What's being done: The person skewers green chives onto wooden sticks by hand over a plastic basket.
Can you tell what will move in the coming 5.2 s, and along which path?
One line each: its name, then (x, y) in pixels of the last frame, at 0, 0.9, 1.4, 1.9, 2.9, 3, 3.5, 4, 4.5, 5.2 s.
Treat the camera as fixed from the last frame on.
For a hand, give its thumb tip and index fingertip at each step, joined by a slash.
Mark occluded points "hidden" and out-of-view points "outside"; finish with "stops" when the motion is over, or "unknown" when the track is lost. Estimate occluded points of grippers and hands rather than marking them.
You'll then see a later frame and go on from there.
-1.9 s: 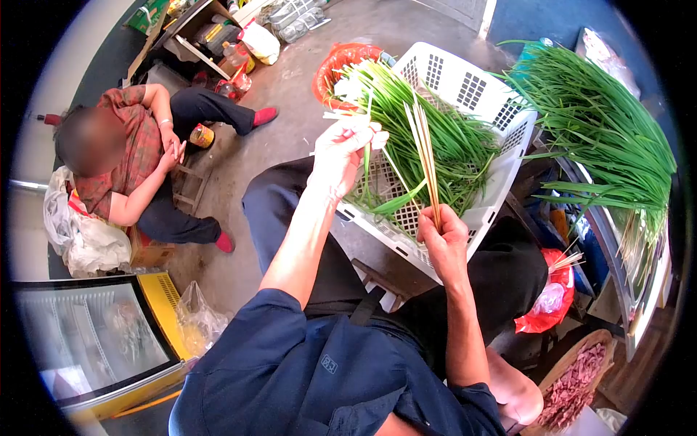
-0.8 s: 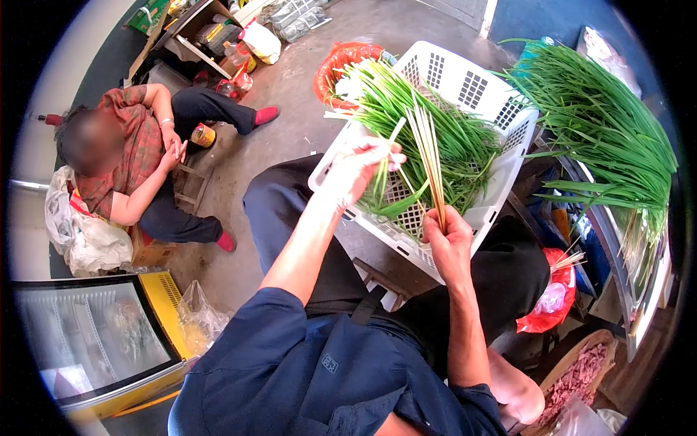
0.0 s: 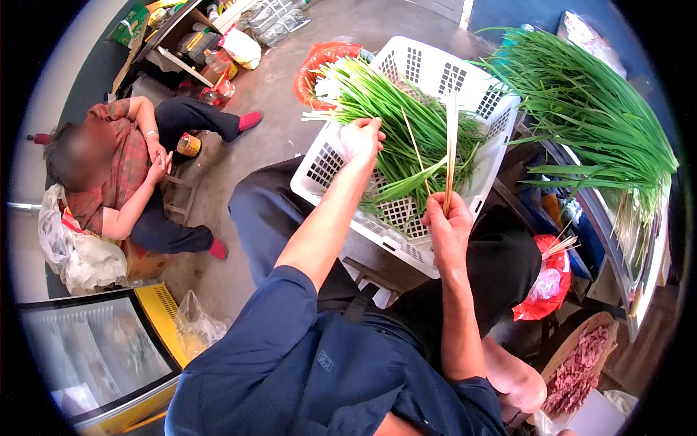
bundle of wooden skewers: (451, 156) (422, 152) (419, 154) (423, 156) (436, 156) (435, 155) (430, 155) (418, 154) (419, 155) (425, 160)
wooden skewer threaded with chives: (418, 156) (399, 178) (396, 177) (399, 177) (405, 160) (405, 160) (398, 159) (396, 175) stops
green chive stalk: hidden hidden hidden hidden (344, 117) (345, 116) (321, 112) (359, 139) (361, 141) (368, 158)
left hand: (378, 117)/(377, 122) (365, 123)/(366, 121) (359, 125)/(360, 115) (360, 125)/(364, 123) (349, 108)/(346, 113) (347, 107)/(348, 112) (323, 80)/(323, 78) (360, 118)/(364, 113) (362, 122)/(365, 115) (373, 137)/(379, 138)
right hand: (431, 198)/(430, 202) (414, 207)/(414, 209) (413, 208)/(413, 212) (415, 209)/(414, 214) (423, 202)/(421, 206) (422, 202)/(421, 207) (419, 203)/(419, 207) (412, 207)/(412, 210) (413, 209)/(414, 211) (415, 214)/(416, 218)

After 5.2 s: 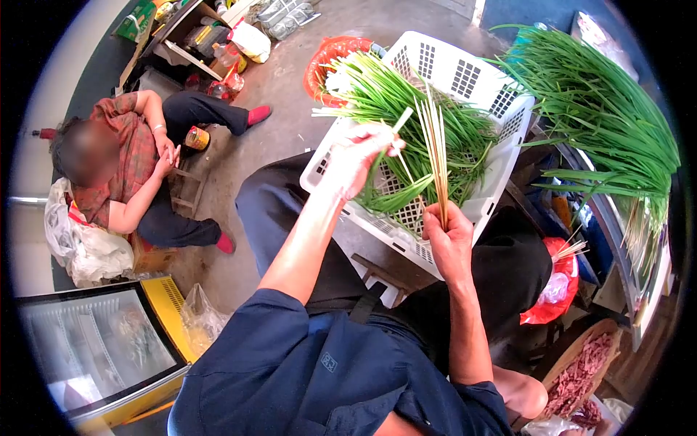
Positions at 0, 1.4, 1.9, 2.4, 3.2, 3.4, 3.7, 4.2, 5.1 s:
bundle of wooden skewers: (438, 159) (446, 155) (437, 153) (429, 155) (429, 159) (434, 162) (442, 158) (451, 154) (454, 157)
wooden skewer threaded with chives: (412, 179) (415, 158) (402, 160) (404, 176) (405, 179) (407, 180) (410, 161) (419, 156) (420, 157)
green chive stalk: hidden (346, 113) (342, 137) (368, 141) (366, 149) (367, 153) (402, 187) hidden hidden
left hand: (386, 134)/(391, 136) (336, 111)/(343, 118) (339, 102)/(338, 97) (365, 118)/(366, 107) (361, 121)/(367, 121) (367, 127)/(372, 127) (415, 174)/(419, 168) (390, 88)/(388, 97) (367, 84)/(366, 84)
right hand: (427, 215)/(428, 219) (433, 204)/(431, 209) (426, 209)/(426, 211) (422, 210)/(421, 212) (423, 213)/(423, 215) (425, 214)/(424, 216) (429, 208)/(429, 212) (436, 203)/(435, 208) (436, 204)/(434, 207)

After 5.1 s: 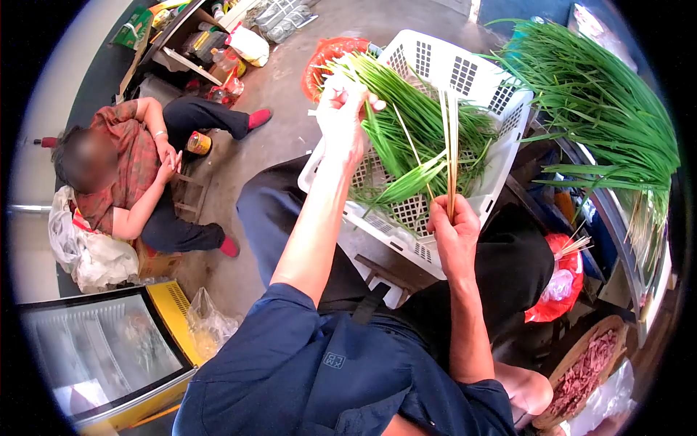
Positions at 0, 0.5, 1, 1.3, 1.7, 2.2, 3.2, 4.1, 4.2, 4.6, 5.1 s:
wooden skewer threaded with chives: (417, 156) (411, 169) (411, 171) (411, 172) (410, 172) (420, 158) stops
green chive stalk: (372, 123) (374, 138) (375, 134) (379, 137) (377, 139) (408, 169) hidden hidden hidden hidden hidden
left hand: (361, 85)/(360, 84) (373, 116)/(377, 109) (373, 114)/(375, 104) (379, 116)/(383, 107) (369, 113)/(380, 115) (419, 158)/(423, 156) (381, 94)/(370, 78) (372, 116)/(357, 129) (372, 117)/(357, 131) (378, 136)/(367, 144) (364, 124)/(364, 132)

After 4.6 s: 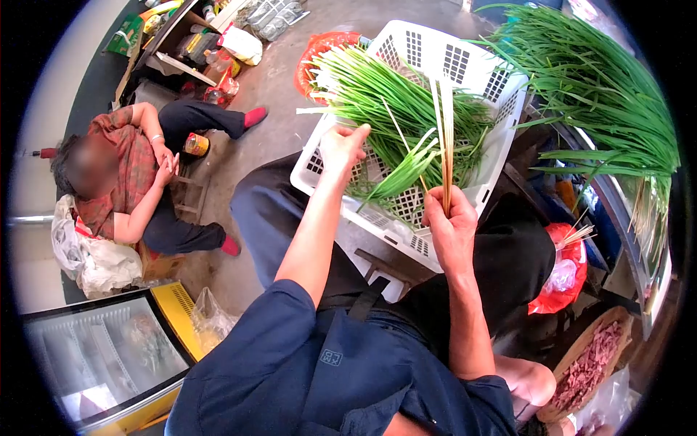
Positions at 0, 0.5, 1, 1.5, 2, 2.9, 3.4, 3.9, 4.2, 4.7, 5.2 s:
bundle of wooden skewers: (446, 145) (450, 144) (435, 143) (432, 143) (429, 143) (427, 143) (427, 145) (430, 146) (434, 145) (445, 144) (444, 145)
wooden skewer threaded with chives: (408, 150) (409, 150) (400, 149) (400, 157) (400, 164) (399, 167) (398, 167) (396, 167) (399, 164) (404, 150) (401, 150)
green chive stalk: hidden (363, 135) (345, 129) (366, 133) (363, 133) (360, 136) (359, 136) (349, 133) (373, 151) hidden hidden
left hand: (369, 128)/(358, 137) (355, 117)/(355, 125) (343, 101)/(343, 101) (359, 108)/(359, 104) (358, 110)/(358, 104) (350, 108)/(353, 107) (351, 110)/(352, 115) (344, 110)/(353, 113) (382, 138)/(385, 139) (362, 98)/(357, 103) (354, 99)/(351, 107)

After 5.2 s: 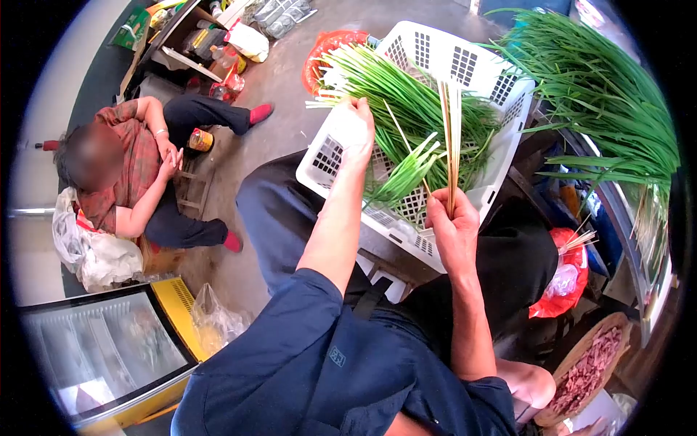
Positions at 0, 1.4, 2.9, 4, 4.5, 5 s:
bundle of wooden skewers: (452, 146) (437, 145) (463, 146) (461, 146) (451, 145) (449, 145)
wooden skewer threaded with chives: (409, 150) (407, 165) (419, 149) (417, 149) (408, 150) (411, 159)
green chive stalk: (357, 108) (373, 127) (416, 153) hidden hidden hidden
green chive stalk: hidden hidden hidden (364, 88) (358, 116) (373, 135)
left hand: (362, 98)/(359, 106) (366, 107)/(369, 104) (359, 79)/(359, 75) (364, 76)/(357, 83) (353, 80)/(352, 81) (375, 108)/(383, 100)

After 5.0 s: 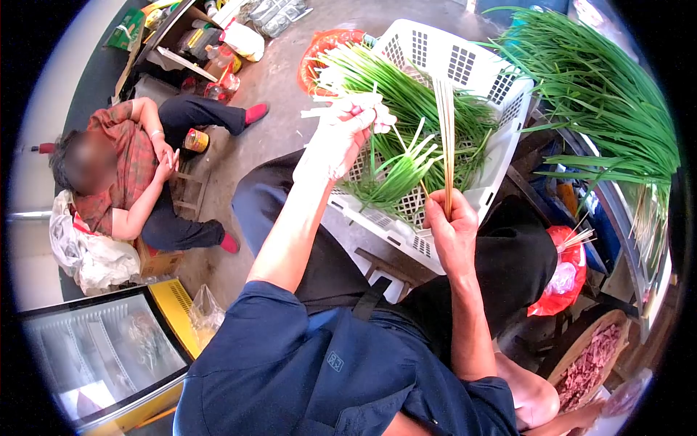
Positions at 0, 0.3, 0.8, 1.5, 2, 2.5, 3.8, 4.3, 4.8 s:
green chive stalk: (371, 136) (368, 137) (367, 133) (368, 132) (372, 133) (388, 157) hidden hidden hidden
green chive stalk: hidden hidden hidden hidden hidden hidden (346, 84) (351, 123) (363, 129)
left hand: (373, 109)/(381, 100) (371, 110)/(376, 101) (369, 110)/(374, 96) (369, 111)/(370, 93) (372, 111)/(376, 102) (396, 136)/(402, 136) (339, 71)/(338, 75) (354, 98)/(355, 88) (365, 108)/(366, 95)

